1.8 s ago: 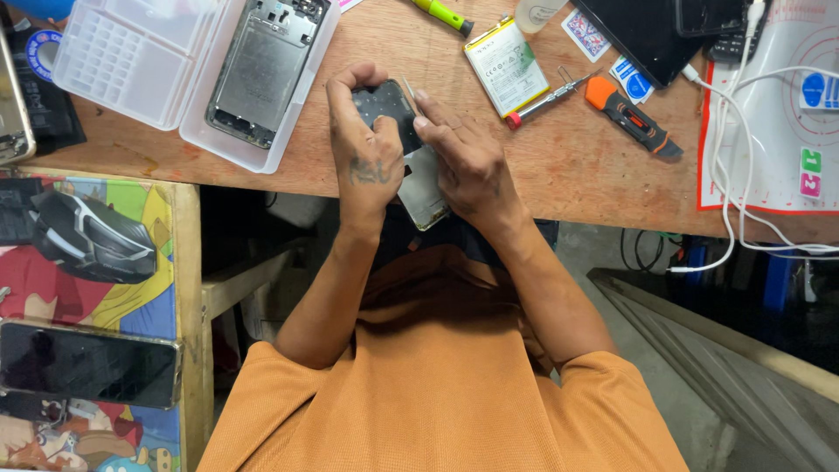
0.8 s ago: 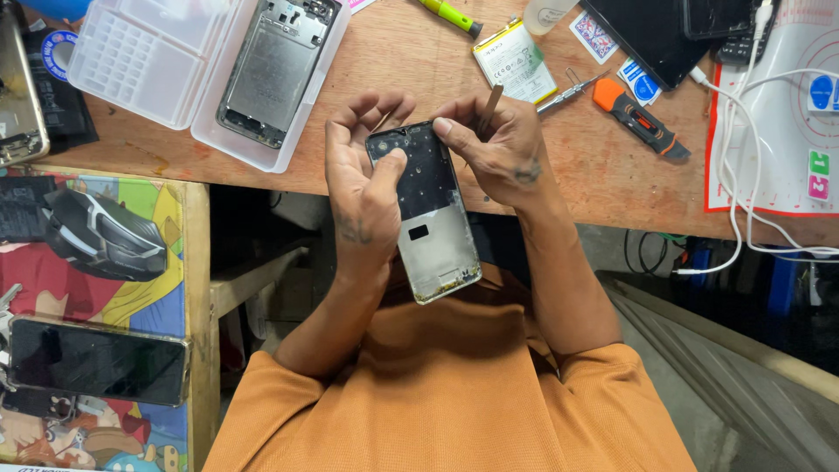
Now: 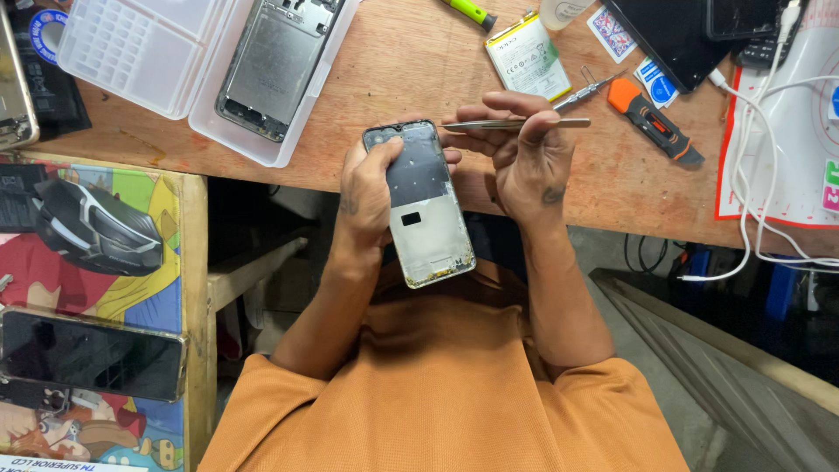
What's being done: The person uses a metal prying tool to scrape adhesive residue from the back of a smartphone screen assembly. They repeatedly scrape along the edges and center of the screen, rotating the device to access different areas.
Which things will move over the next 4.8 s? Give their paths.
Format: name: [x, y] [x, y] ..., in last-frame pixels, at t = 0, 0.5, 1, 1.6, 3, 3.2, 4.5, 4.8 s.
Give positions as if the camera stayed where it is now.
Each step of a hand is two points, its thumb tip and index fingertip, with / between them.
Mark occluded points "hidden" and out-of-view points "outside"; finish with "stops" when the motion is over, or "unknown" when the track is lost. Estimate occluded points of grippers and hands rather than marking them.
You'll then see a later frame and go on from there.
black and silver smartphone screen assembly: [419, 203] [417, 204] [422, 213] [423, 215] [432, 224] [433, 226] [420, 221] [414, 206]
thin metal prying tool: [514, 125] [507, 136] [506, 128] [509, 125] [451, 153] [446, 144] [481, 123] [517, 128]
left hand: [394, 139]/[427, 125] [390, 141]/[424, 121] [398, 149]/[442, 131] [403, 150]/[445, 141] [421, 180]/[434, 142] [418, 179]/[429, 142] [405, 170]/[430, 136] [397, 152]/[413, 116]
right hand: [550, 121]/[494, 99] [473, 139]/[486, 125] [476, 128]/[491, 118] [475, 128]/[490, 119] [447, 157]/[443, 136] [446, 152]/[441, 135] [459, 129]/[467, 135] [500, 115]/[484, 150]

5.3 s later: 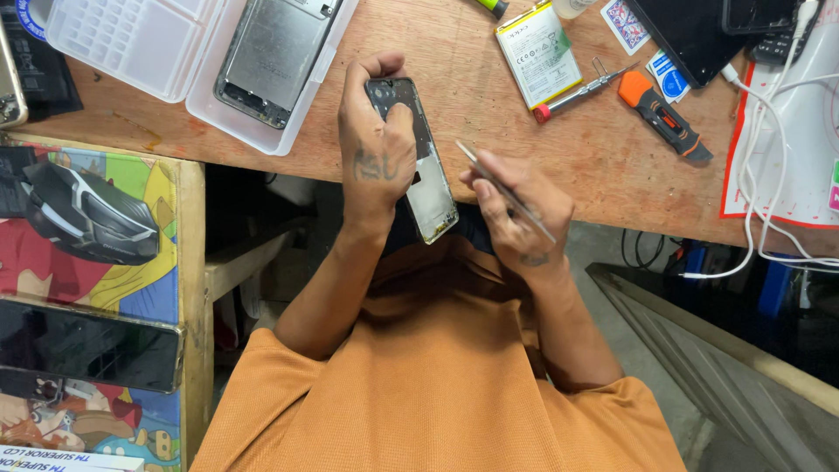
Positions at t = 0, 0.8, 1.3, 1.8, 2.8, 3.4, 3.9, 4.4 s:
thin metal prying tool: [506, 193] [485, 237] [488, 236] [483, 223] [482, 228] [471, 204] [457, 152] [453, 159]
right hand: [483, 179]/[485, 156] [468, 215]/[481, 225] [469, 212]/[483, 223] [470, 204]/[486, 217] [466, 203]/[482, 217] [460, 187]/[473, 194] [441, 138]/[456, 142] [440, 140]/[453, 144]

